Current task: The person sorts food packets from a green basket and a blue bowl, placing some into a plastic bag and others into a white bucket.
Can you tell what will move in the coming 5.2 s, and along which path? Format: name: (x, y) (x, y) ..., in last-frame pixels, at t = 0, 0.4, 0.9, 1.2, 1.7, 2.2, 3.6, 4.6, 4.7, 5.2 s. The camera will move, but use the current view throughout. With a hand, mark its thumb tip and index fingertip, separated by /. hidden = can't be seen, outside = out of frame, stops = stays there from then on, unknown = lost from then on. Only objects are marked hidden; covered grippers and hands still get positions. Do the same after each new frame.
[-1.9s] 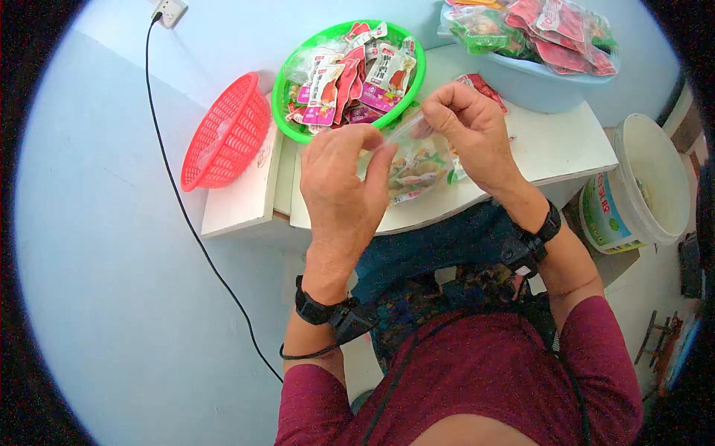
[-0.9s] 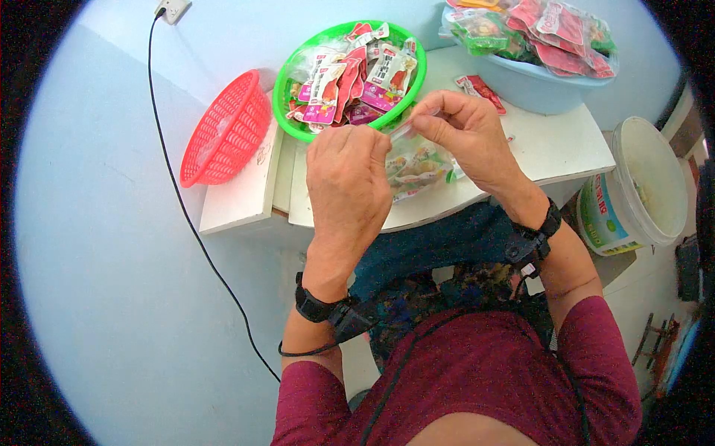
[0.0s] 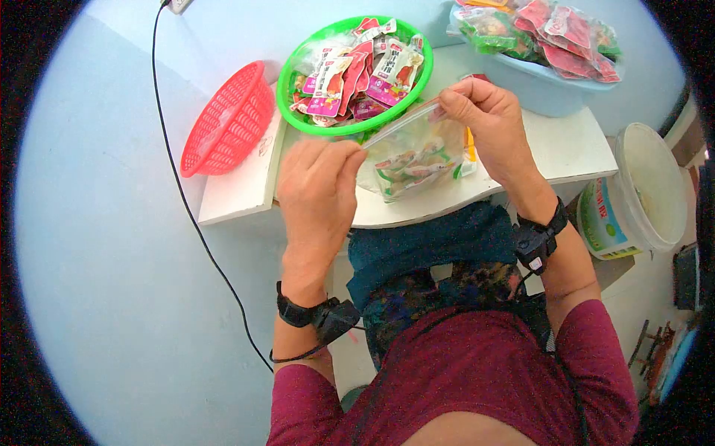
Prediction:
clear zip bag of green snack packets: (413, 156) (410, 157) (409, 159) (413, 164) (409, 162) (413, 174) (415, 198) (639, 177) (635, 176) (627, 180)
left hand: (358, 151)/(353, 146) (340, 157)/(336, 149) (334, 177)/(332, 169) (384, 160)/(378, 148) (366, 142)/(362, 138) (365, 141)/(360, 145) (378, 183)/(385, 178) (472, 204)/(462, 217) (469, 207)/(461, 220) (465, 220)/(458, 234)
right hand: (443, 95)/(435, 104) (442, 87)/(435, 98) (444, 88)/(437, 100) (433, 106)/(428, 109) (434, 102)/(427, 97) (422, 161)/(414, 166) (472, 220)/(464, 180) (647, 178)/(647, 181) (644, 183)/(645, 188) (631, 185)/(636, 180)

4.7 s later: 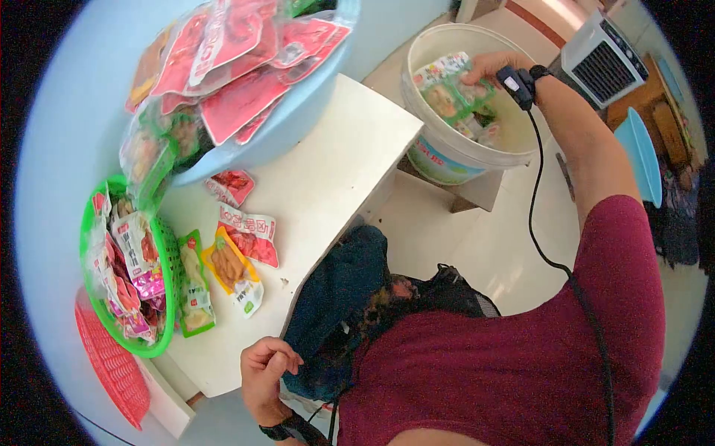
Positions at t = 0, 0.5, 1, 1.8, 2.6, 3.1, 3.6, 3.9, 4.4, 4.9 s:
clear zip bag of green snack packets: (452, 87) (445, 91) (434, 91) hidden hidden hidden hidden hidden hidden hidden
clear zip bag: hidden hidden hidden hidden (92, 292) (92, 292) (92, 292) (87, 271) (85, 277) (76, 296)
left hand: (283, 351)/(291, 353) (289, 367)/(299, 367) (298, 366)/(304, 366) (291, 374)/(296, 374) (165, 393)/(172, 391) (123, 391)/(126, 388) (91, 284)/(77, 281) (93, 283)/(84, 277) (84, 287)/(83, 288) (60, 294)/(60, 295)
right hand: (469, 88)/(474, 89) (454, 93)/(456, 81) (449, 123)/(452, 107) (442, 113)/(434, 103) (322, 216)/(332, 208) (250, 258)/(257, 252) (254, 269)/(255, 268) stops

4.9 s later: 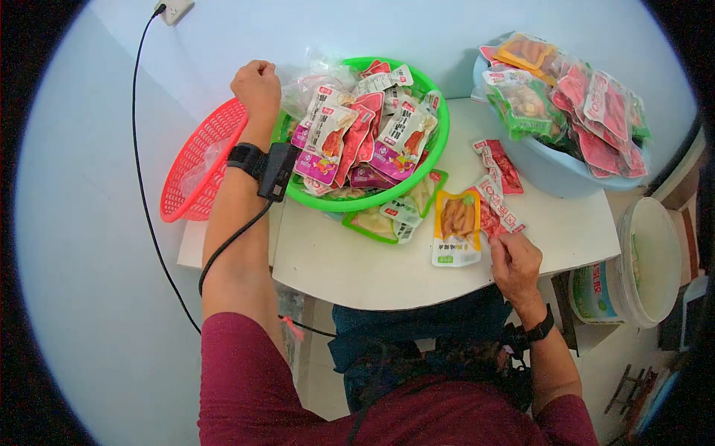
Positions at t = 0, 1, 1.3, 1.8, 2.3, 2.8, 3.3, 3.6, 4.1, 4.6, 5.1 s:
clear zip bag: (307, 84) (295, 364) (356, 326) (359, 347) (360, 386) (403, 380) (387, 345) (399, 312) (442, 282) (437, 296) (395, 319)
small crumpled clear plastic: hidden (407, 378) (421, 376) (420, 356) (431, 343) (401, 321) (346, 225) (356, 191) (210, 156) (200, 170) (200, 170)
left hand: (270, 65)/(267, 67) (214, 219)/(208, 215) (265, 243)/(267, 243) (301, 292)/(307, 293) (359, 368)/(359, 366) (399, 350)/(403, 343) (327, 261)/(336, 247) (349, 235)/(355, 223) (197, 139)/(193, 140) (392, 287)/(407, 273) (351, 307)/(358, 304)
right hand: (495, 241)/(500, 242) (449, 282)/(450, 252) (413, 347)/(409, 323) (434, 368)/(425, 348) (445, 356)/(441, 351) (411, 346)/(405, 322) (422, 362)/(397, 343) (417, 351)/(405, 324) (468, 325)/(459, 317) (488, 310)/(460, 312) (472, 306)/(446, 300)

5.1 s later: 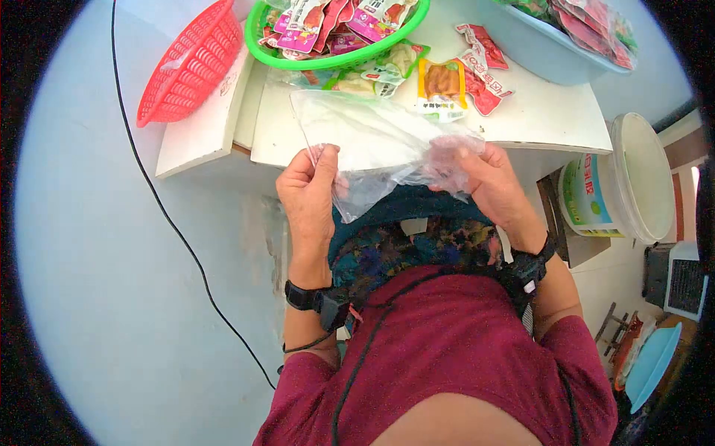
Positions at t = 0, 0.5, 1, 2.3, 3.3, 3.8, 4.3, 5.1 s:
clear zip bag: (380, 151) (396, 164) (379, 160) (333, 129) (298, 136) (295, 132) (294, 135) (302, 122)
white and purple snack packet: (305, 20) (305, 20) (305, 20) (305, 20) (305, 20) (305, 20) (301, 28) outside
left hand: (330, 146)/(338, 148) (311, 164)/(325, 167) (291, 168)/(301, 173) (351, 165)/(348, 156) (328, 155)/(319, 147) (334, 149)/(328, 149) (340, 152)/(334, 150) (341, 145)/(338, 142)
right hand: (465, 140)/(435, 142) (493, 115)/(479, 119) (481, 128)/(477, 130) (376, 150)/(381, 158) (359, 136)/(354, 120) (321, 23)/(325, 19) (303, 34)/(273, 40) outside

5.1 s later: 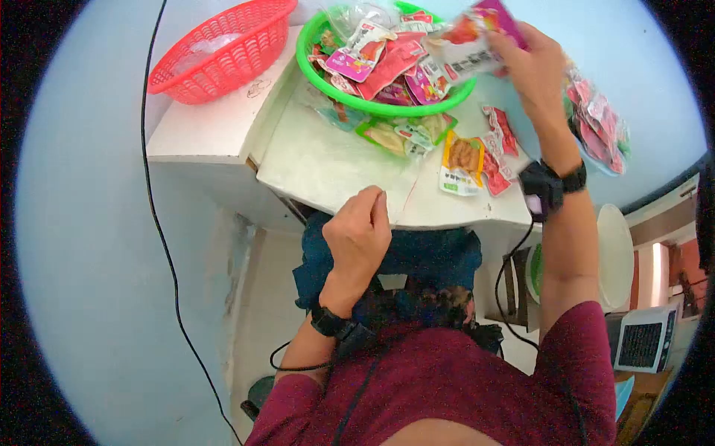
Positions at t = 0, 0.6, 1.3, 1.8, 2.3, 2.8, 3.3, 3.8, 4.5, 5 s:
clear zip bag: (346, 162) (364, 175) (354, 165) (343, 171) (341, 170) (341, 171) (340, 170) (339, 172) (344, 171) (351, 171)
white and purple snack packet: (471, 42) (455, 203) (356, 178) (345, 182) (335, 188) stops
white and purple snack packet: (362, 51) (362, 51) (362, 51) (362, 51) (362, 51) (362, 51) (350, 50) (342, 49) (403, 87) (454, 212)
left hand: (380, 196)/(378, 193) (408, 189)/(404, 183) (409, 186)/(405, 179) (403, 184)/(400, 178) (396, 181)/(393, 177) (394, 181)/(392, 177) (397, 180)/(394, 176) (396, 181)/(394, 177) (398, 179)/(394, 176) (402, 175)/(397, 176)
right hand: (490, 34)/(491, 33) (475, 208)/(468, 190) (391, 184)/(379, 183) (387, 185)/(383, 176) (412, 181)/(408, 181) (376, 46)/(399, 42) (345, 52)/(367, 49) (349, 49)/(358, 48) (429, 77)/(419, 61) (469, 192)/(462, 183)

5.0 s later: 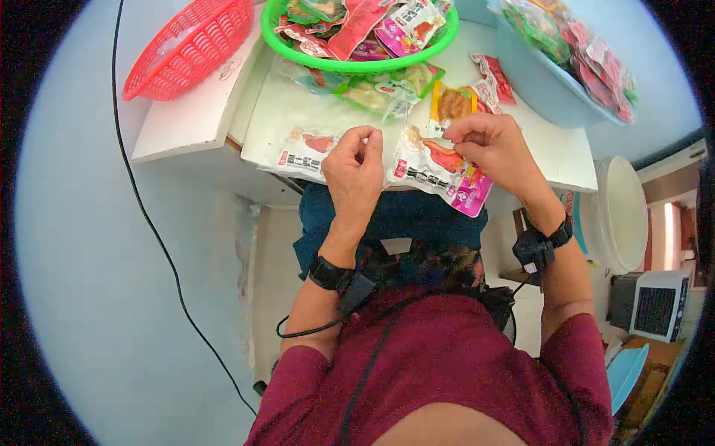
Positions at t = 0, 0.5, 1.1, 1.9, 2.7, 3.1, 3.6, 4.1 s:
white and purple snack packet: (440, 169) (433, 175) (437, 171) (335, 125) (329, 127) stops
red snack packet: (360, 26) (360, 26) (360, 26) (360, 26) (360, 26) (358, 26) outside (410, 5)
left hand: (378, 134)/(374, 135) (386, 147)/(384, 151) (386, 147)/(382, 140) (392, 154)/(390, 143) (387, 163)/(378, 150) (382, 183)/(368, 161) (380, 177)/(373, 163) (384, 173)/(380, 161)
right hand: (458, 145)/(449, 136) (456, 158)/(448, 142) (467, 171)/(458, 162) (369, 118)/(359, 112) (431, 66)/(425, 53) (393, 10)/outside outside (451, 9)/(443, 21)

